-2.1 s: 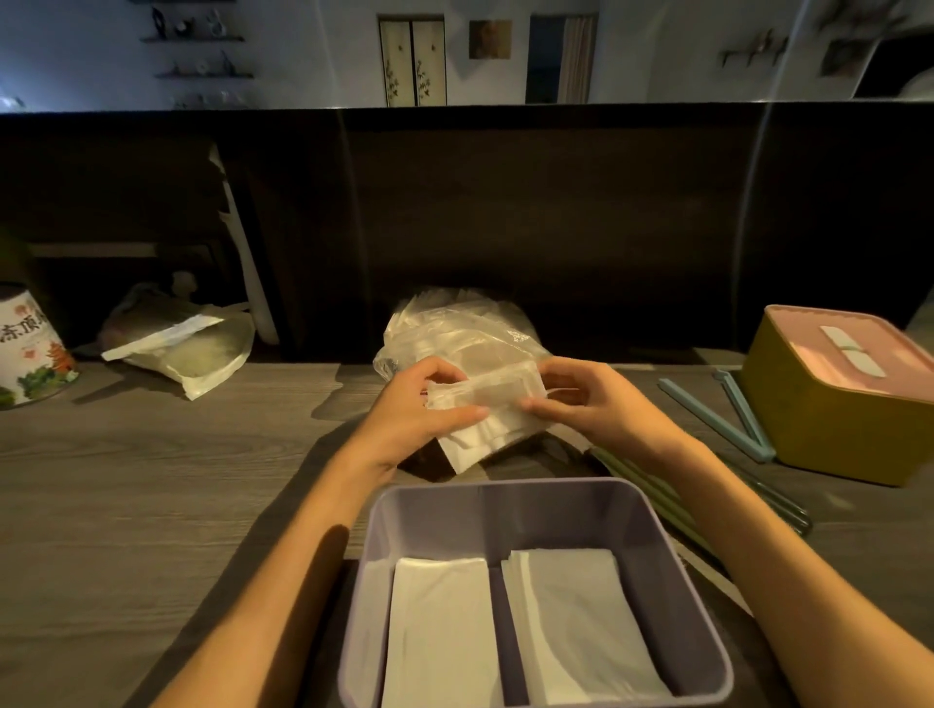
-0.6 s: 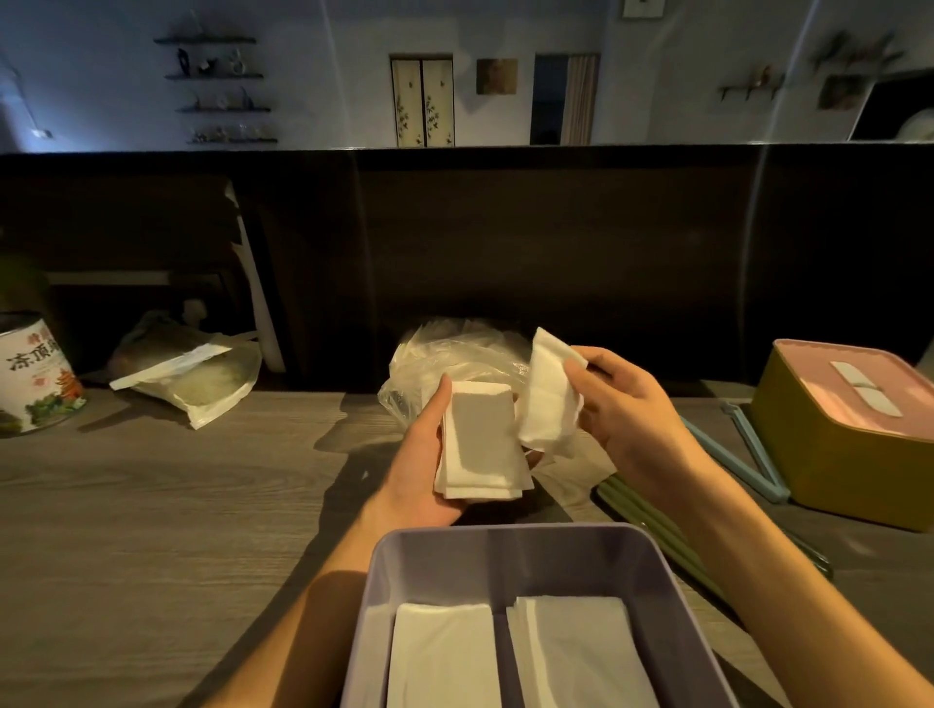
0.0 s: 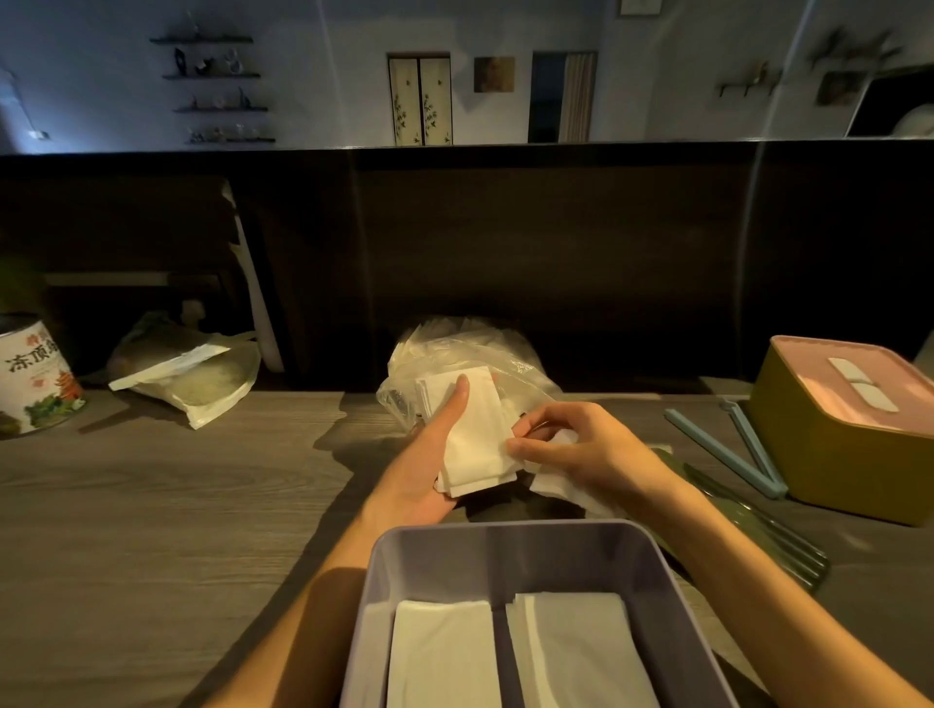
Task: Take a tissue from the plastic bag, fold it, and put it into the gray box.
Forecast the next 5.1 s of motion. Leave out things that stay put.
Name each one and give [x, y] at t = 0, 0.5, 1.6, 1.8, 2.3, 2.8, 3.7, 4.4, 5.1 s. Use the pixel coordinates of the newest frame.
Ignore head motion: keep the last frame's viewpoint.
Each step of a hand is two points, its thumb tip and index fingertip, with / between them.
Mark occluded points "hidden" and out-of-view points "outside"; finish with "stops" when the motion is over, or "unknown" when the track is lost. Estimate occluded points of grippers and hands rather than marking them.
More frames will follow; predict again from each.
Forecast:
stack of white tissues: [476, 432] [472, 422] [487, 442] [484, 445] [507, 458] [498, 455] [506, 436] [502, 438] [523, 416]
left hand: [467, 382]/[483, 392] [443, 385]/[462, 395] [493, 396]/[510, 417] [494, 420]/[505, 428] [484, 388]/[523, 416] [470, 382]/[528, 422] [494, 407]/[485, 412] [510, 450]/[490, 407] [537, 425]/[526, 379]
right hand: [499, 439]/[511, 442] [540, 403]/[540, 407] [502, 416]/[511, 411] [500, 438]/[512, 418] [518, 391]/[511, 374] [519, 406]/[526, 391] [515, 440]/[521, 402] [524, 439]/[521, 407] [547, 354]/[539, 356]

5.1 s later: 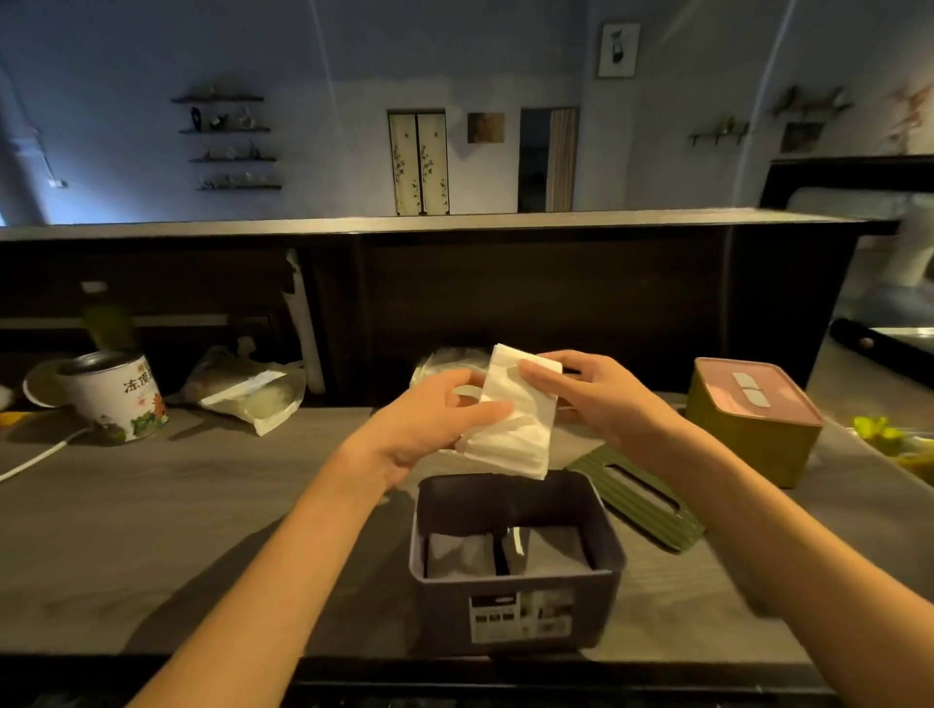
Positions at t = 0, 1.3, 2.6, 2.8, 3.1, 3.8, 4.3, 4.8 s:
stack of white tissues: [511, 412] [466, 532] [464, 557] stops
stack of white tissues: hidden hidden [470, 410] [474, 411] [478, 425] [500, 403] [499, 431] [487, 428]
clear plastic bag: [452, 366] [452, 366] [465, 381] [461, 382] [455, 376] stops
left hand: [516, 405]/[510, 382] [457, 532]/[466, 514] [453, 423]/[440, 396] [458, 419]/[445, 403] [468, 409]/[452, 393] [432, 368]/[469, 380] [499, 410]/[514, 418] [488, 415]/[496, 411]
right hand: [521, 366]/[518, 369] [473, 544]/[501, 543] [475, 429]/[488, 381] [459, 434]/[481, 382] [460, 449]/[473, 407] [511, 378]/[505, 379] [502, 404]/[521, 381] [552, 351]/[553, 345]

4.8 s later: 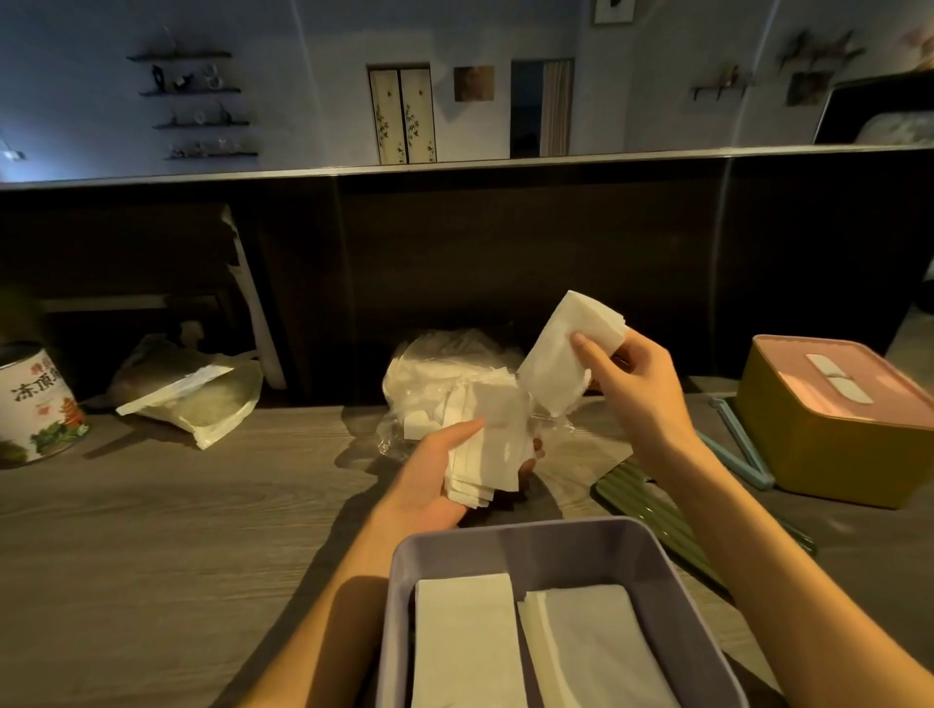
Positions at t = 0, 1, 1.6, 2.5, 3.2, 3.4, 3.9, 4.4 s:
stack of white tissues: [492, 441] [502, 434] [494, 433] [504, 445] [485, 444] [502, 444] [510, 459] [485, 439]
left hand: [493, 423]/[503, 417] [513, 428]/[526, 412] [493, 405]/[510, 407] [529, 439]/[523, 423] [470, 394]/[497, 403] [472, 400]/[500, 410] [483, 384]/[526, 421] [497, 418]/[510, 397]
right hand: [579, 335]/[579, 325] [541, 364]/[528, 370] [548, 346]/[532, 353] [517, 380]/[508, 381] [563, 335]/[549, 330] [518, 380]/[508, 375] [509, 393]/[509, 385] [556, 347]/[557, 341]

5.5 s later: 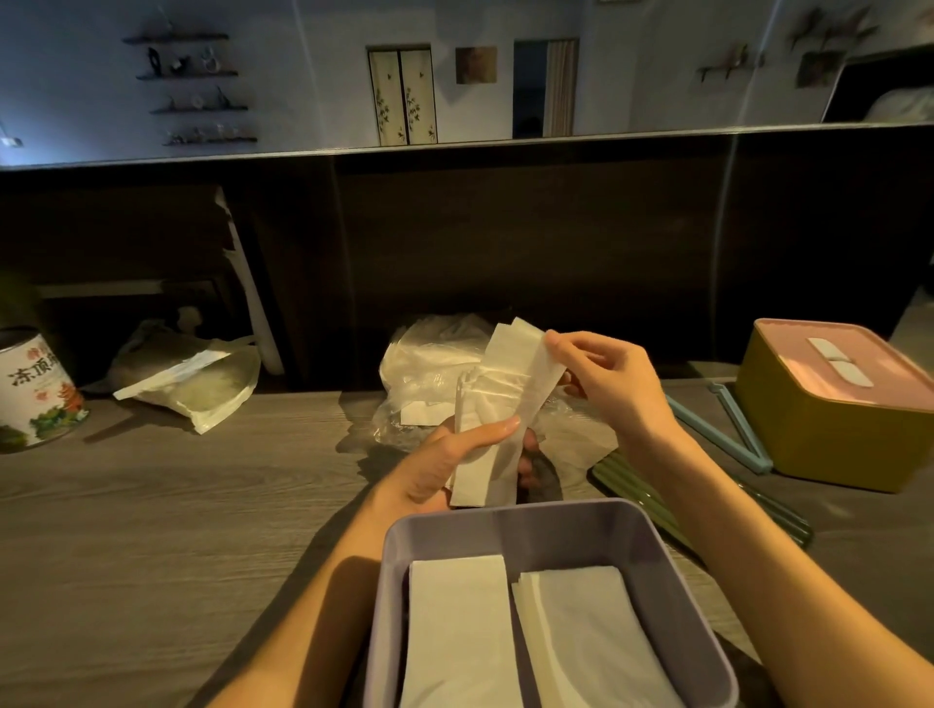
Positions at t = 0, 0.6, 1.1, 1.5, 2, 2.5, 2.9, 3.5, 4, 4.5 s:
stack of white tissues: [493, 426] [495, 435] [494, 442] [490, 415] [479, 428] [479, 434] [478, 438] [484, 436] [484, 432] [479, 428]
left hand: [526, 429]/[529, 425] [467, 386]/[505, 409] [484, 380]/[529, 420] [498, 423]/[492, 399] [445, 379]/[456, 395] [441, 383]/[447, 398] [449, 392]/[448, 398] [458, 387]/[457, 402] [483, 442]/[471, 412] [472, 433]/[465, 414]
right hand: [551, 333]/[540, 338] [506, 377]/[505, 384] [495, 393]/[494, 386] [504, 393]/[503, 371] [485, 438]/[486, 386] [480, 445]/[484, 374] [479, 461]/[476, 381] [480, 464]/[474, 379] [511, 434]/[503, 409] [510, 417]/[512, 408]

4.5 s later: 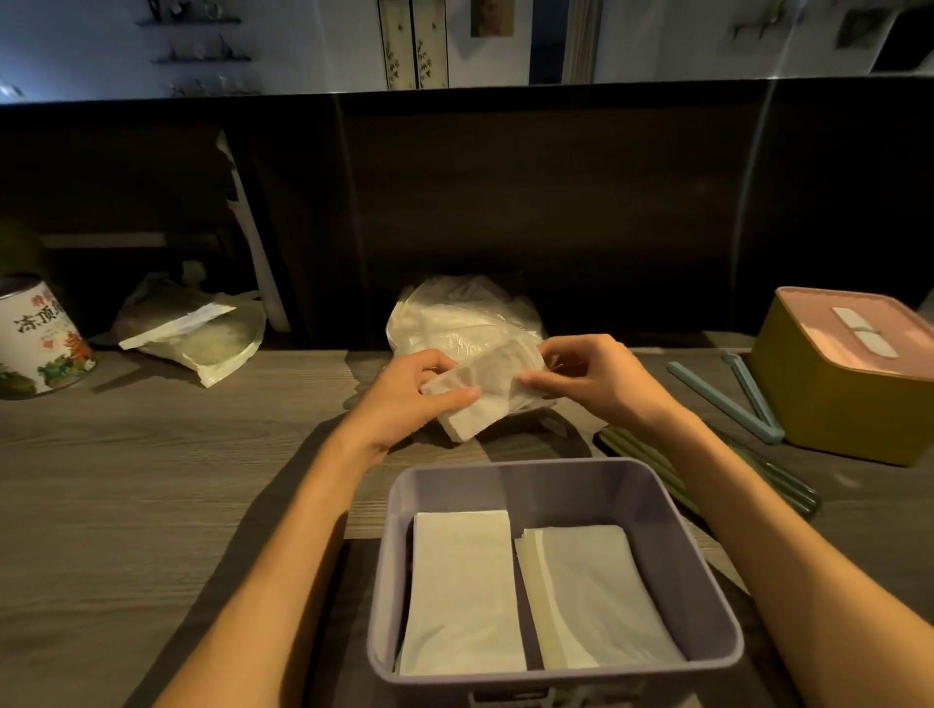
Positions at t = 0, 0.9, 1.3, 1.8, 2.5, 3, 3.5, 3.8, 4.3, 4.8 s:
stack of white tissues: [486, 388] [504, 330] [588, 488] [600, 541] [588, 574] stops
bunch of white tissues: hidden hidden hidden hidden hidden hidden hidden [456, 352] [522, 346] [504, 377]
clear plastic bag: [464, 323] [464, 323] [464, 323] [464, 323] [464, 323] [464, 323] [431, 317] [433, 317] [414, 315] [446, 310]
left hand: [480, 392]/[472, 374] [524, 332]/[524, 322] [583, 515]/[578, 466] [560, 596]/[570, 553] [484, 425]/[490, 421] [419, 347]/[401, 285] [412, 351]/[385, 299] [415, 362]/[386, 315] [431, 330]/[428, 328] [479, 350]/[474, 338]
right hand: [519, 377]/[521, 370] [531, 276]/[536, 269] [589, 409]/[604, 396] [607, 507]/[605, 478] [563, 424]/[561, 431] [484, 373]/[476, 318] [450, 392]/[438, 301] [462, 380]/[442, 334] [526, 319]/[522, 316] [504, 373]/[508, 358]

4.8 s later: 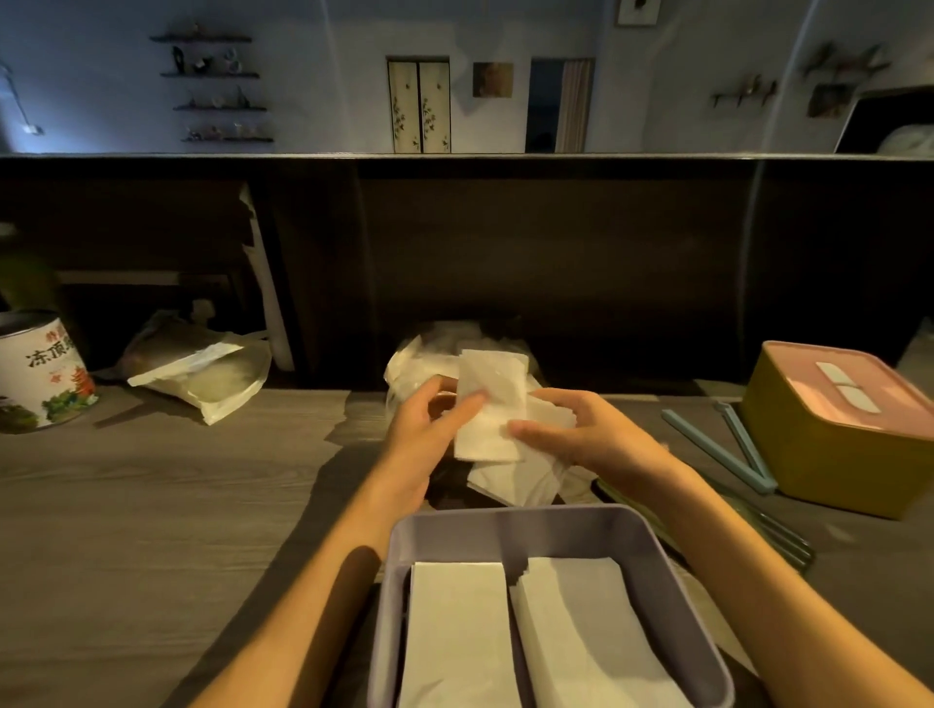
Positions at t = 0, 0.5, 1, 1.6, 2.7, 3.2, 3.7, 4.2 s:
bunch of white tissues: [505, 423] [487, 434] [503, 451] [450, 437] [449, 450] [497, 467] [486, 460] [501, 449]
left hand: [481, 397]/[477, 384] [450, 399]/[452, 393] [496, 399]/[530, 416] [425, 381]/[474, 402] [446, 375]/[461, 395] [503, 394]/[537, 417] [505, 413]/[529, 428] [474, 388]/[520, 414]
right hand: [505, 420]/[509, 404] [530, 419]/[527, 414] [505, 417]/[509, 395] [491, 467]/[515, 403] [536, 373]/[525, 370] [505, 411]/[503, 394] [570, 357]/[567, 367] [513, 406]/[510, 403]

